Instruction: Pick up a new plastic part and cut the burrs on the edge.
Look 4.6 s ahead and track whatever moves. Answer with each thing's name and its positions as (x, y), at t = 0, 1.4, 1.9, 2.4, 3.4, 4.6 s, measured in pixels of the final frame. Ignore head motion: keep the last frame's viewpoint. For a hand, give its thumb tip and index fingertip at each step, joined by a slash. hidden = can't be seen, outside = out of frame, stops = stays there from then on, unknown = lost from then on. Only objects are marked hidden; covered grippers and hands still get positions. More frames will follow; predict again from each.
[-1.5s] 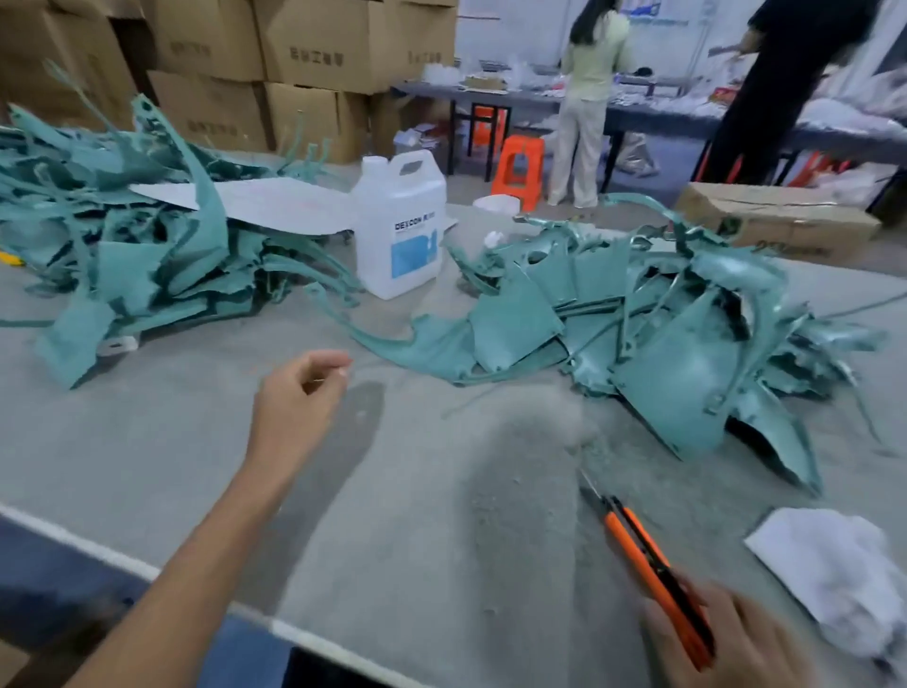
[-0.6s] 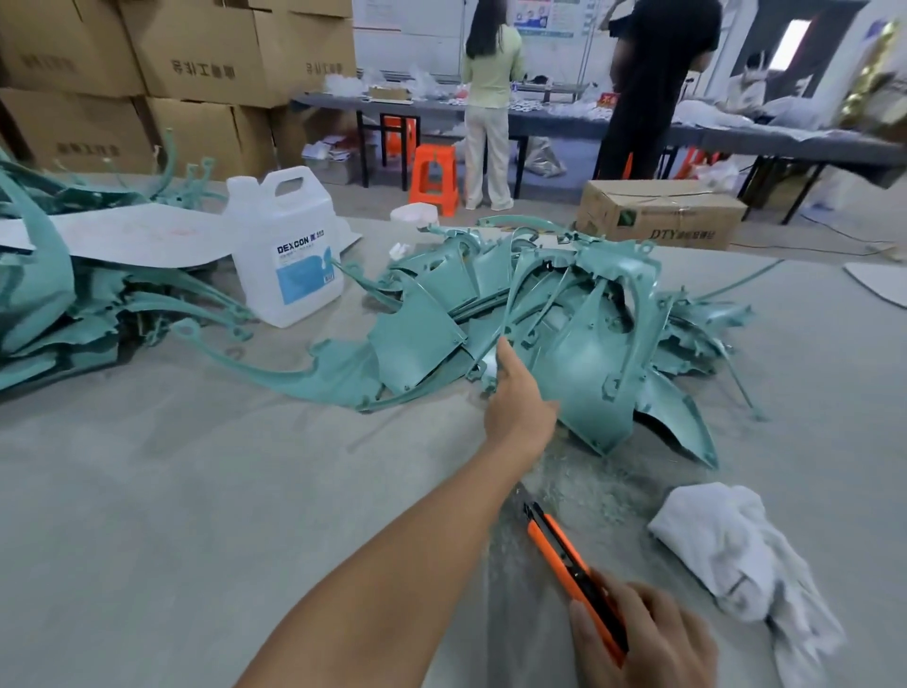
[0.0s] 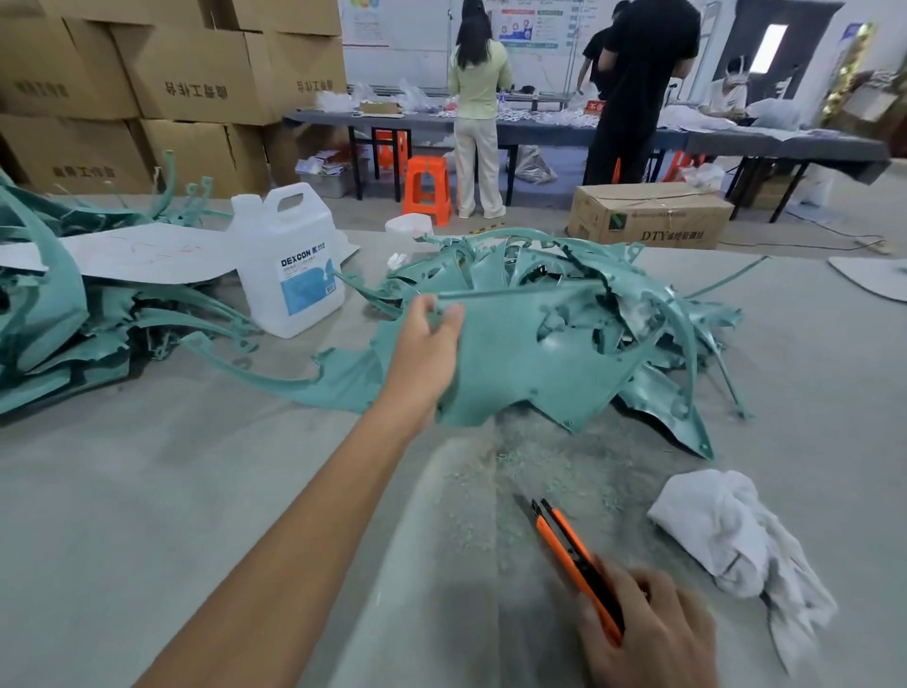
green plastic part: (499, 352) (366, 530) (313, 595) (338, 503) (244, 522) (334, 554)
orange utility knife: (574, 563) (440, 581) (549, 443) (448, 528) (551, 425) (538, 498)
left hand: (454, 302)/(457, 305) (371, 543)/(353, 586) (263, 662)/(301, 569) (329, 529)/(323, 563) (197, 608)/(231, 516) (315, 565)/(263, 500)
right hand: (583, 603)/(594, 574) (464, 643)/(453, 569) (567, 474)/(557, 443) (482, 578)/(467, 507) (572, 459)/(556, 440) (542, 531)/(533, 513)

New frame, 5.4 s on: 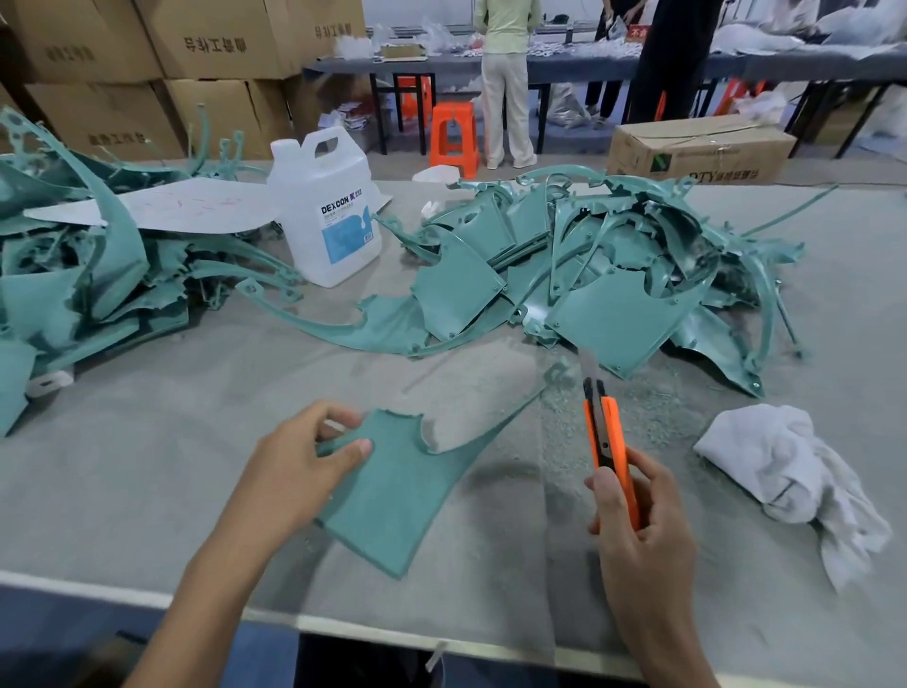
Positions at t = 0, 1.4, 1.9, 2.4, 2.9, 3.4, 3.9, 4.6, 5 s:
green plastic part: (393, 489) (424, 483) (424, 481) (453, 509) (455, 514) (456, 517) (457, 515) (453, 514) (457, 534)
orange utility knife: (607, 437) (523, 407) (524, 414) (510, 467) (488, 487) (487, 483) (495, 481) (495, 476) (473, 492)
left hand: (368, 444)/(360, 425) (459, 491)/(389, 416) (460, 489)/(387, 416) (426, 468)/(403, 433) (433, 473)/(406, 440) (433, 475)/(406, 442) (434, 476)/(407, 442) (412, 473)/(407, 444) (432, 473)/(433, 477)
right hand: (598, 476)/(613, 453) (529, 432)/(513, 376) (534, 437)/(516, 392) (511, 504)/(506, 453) (493, 513)/(482, 457) (494, 519)/(483, 464) (498, 509)/(491, 465) (505, 511)/(502, 460) (475, 519)/(483, 462)

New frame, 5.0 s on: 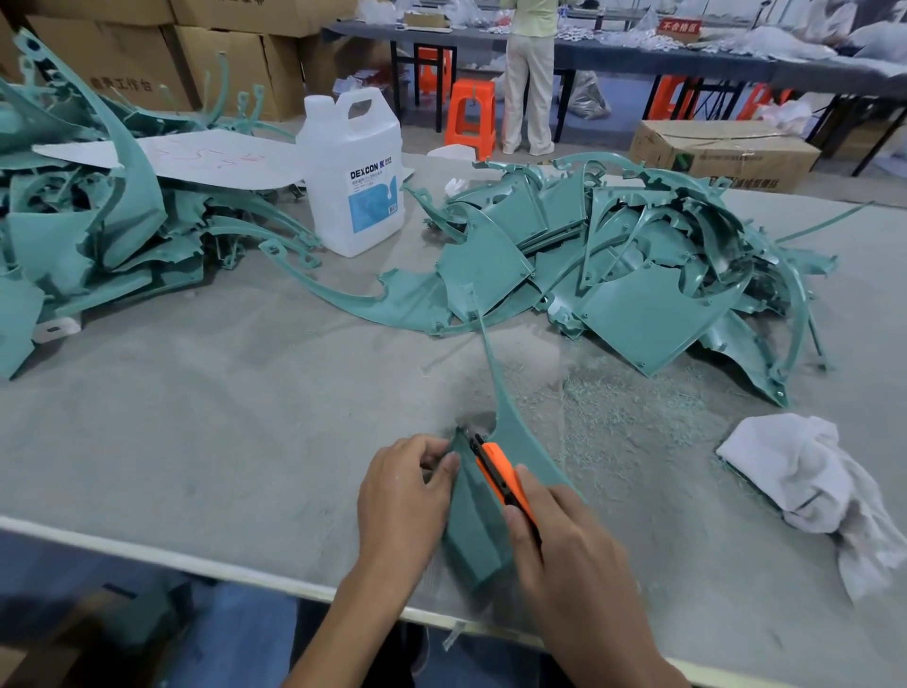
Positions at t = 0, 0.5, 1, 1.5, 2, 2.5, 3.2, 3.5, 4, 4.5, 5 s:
green plastic part: (478, 518) (483, 519) (384, 524) (343, 492) (356, 402) (353, 405) (389, 423) (400, 423) (474, 417) stops
orange utility knife: (502, 477) (515, 477) (599, 468) (623, 443) (583, 450) (603, 449) (629, 437) (627, 436) (588, 439) (571, 463) (568, 465)
left hand: (454, 455)/(457, 458) (453, 455)/(454, 458) (373, 443)/(393, 441) (516, 411)/(506, 421) (483, 421)/(493, 415) (483, 421)/(493, 413) (560, 443)/(540, 453) (527, 421)/(510, 438) (503, 443)/(466, 395) (519, 450)/(468, 395) (519, 449)/(468, 396)
right hand: (505, 505)/(512, 448) (519, 515)/(521, 463) (593, 515)/(600, 480) (620, 487)/(633, 449) (586, 479)/(593, 445) (600, 473)/(609, 443) (629, 459)/(636, 433) (626, 459)/(636, 431) (589, 476)/(598, 447) (575, 500)/(578, 462) (572, 510)/(576, 469)

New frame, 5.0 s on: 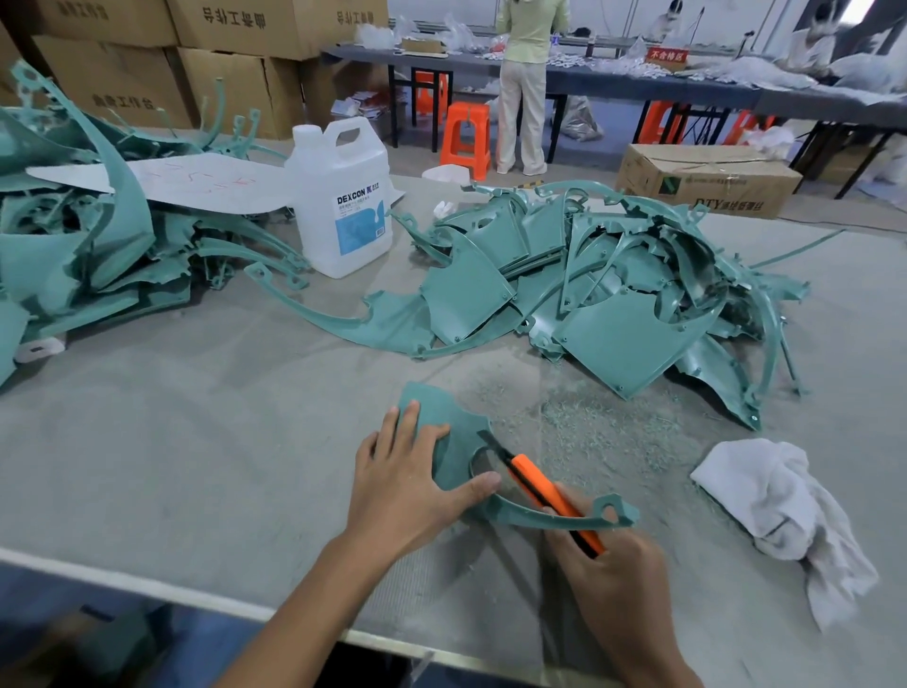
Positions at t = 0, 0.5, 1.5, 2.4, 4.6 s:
orange utility knife: (541, 489) (547, 498) (545, 520) (558, 502) hidden
left hand: (492, 474)/(446, 419) (456, 492)/(444, 435) (454, 495)/(434, 420) (451, 498)/(430, 415) unknown
right hand: (545, 536)/(549, 494) (548, 530)/(553, 500) (552, 544)/(558, 512) (555, 536)/(559, 506) unknown

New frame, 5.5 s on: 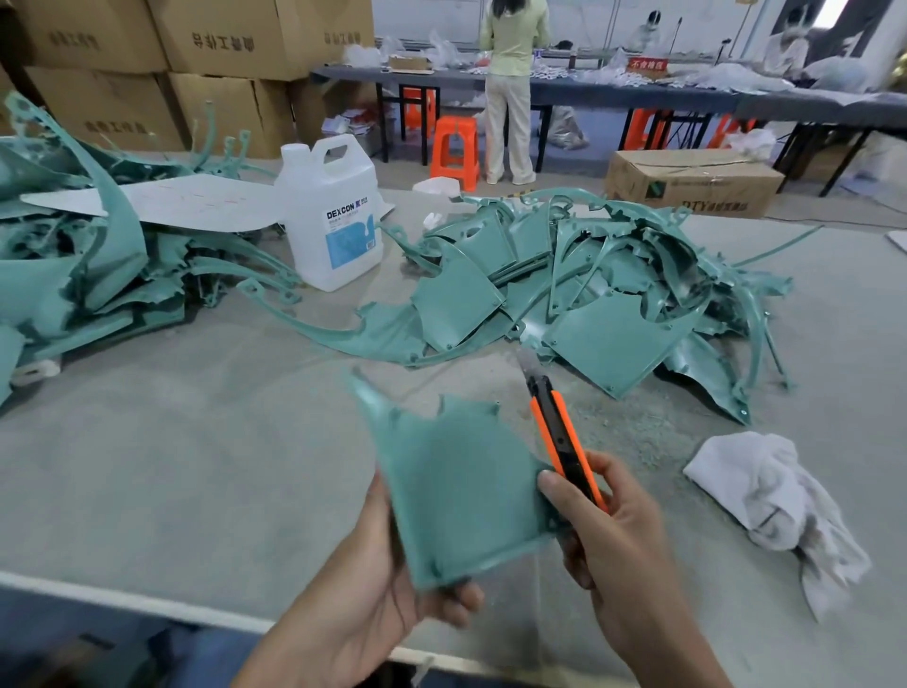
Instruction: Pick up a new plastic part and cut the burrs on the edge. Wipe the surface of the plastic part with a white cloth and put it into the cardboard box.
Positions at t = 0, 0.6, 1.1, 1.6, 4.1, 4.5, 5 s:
green plastic part: hidden (445, 424) (432, 426) (435, 433) hidden hidden (470, 503)
orange utility knife: hidden (574, 475) (529, 499) (550, 443) (639, 529) stops
white cloth: (775, 504) (775, 504) (775, 504) (775, 504) hidden hidden (536, 374)

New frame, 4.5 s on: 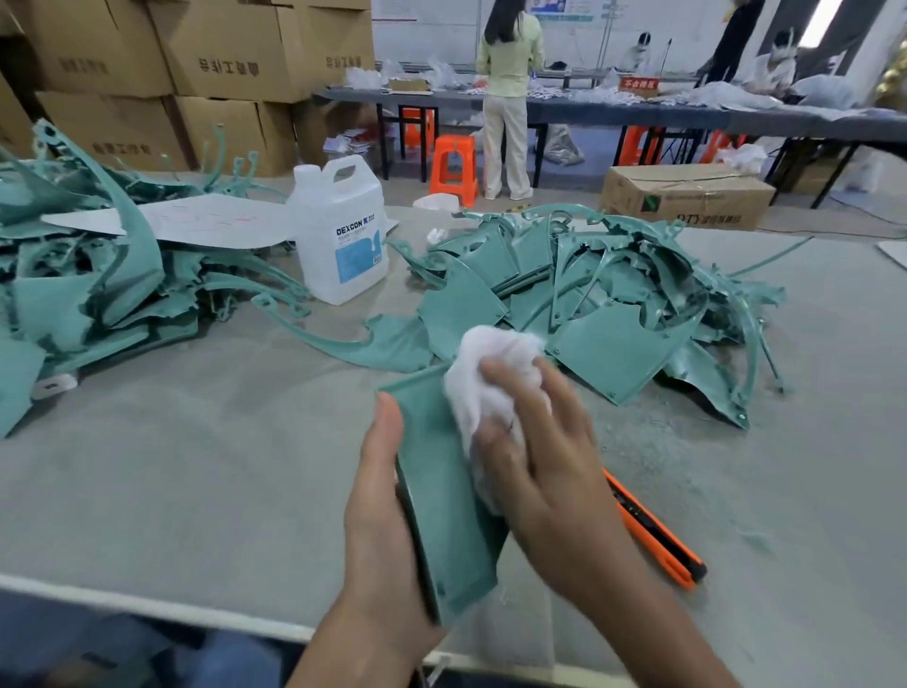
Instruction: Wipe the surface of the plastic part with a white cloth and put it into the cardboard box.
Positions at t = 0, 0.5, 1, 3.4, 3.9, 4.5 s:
green plastic part: hidden (487, 497) (422, 468) hidden hidden hidden
orange utility knife: (645, 528) (645, 528) (645, 528) hidden hidden (646, 496)
white cloth: hidden (545, 376) (594, 387) hidden hidden (783, 486)

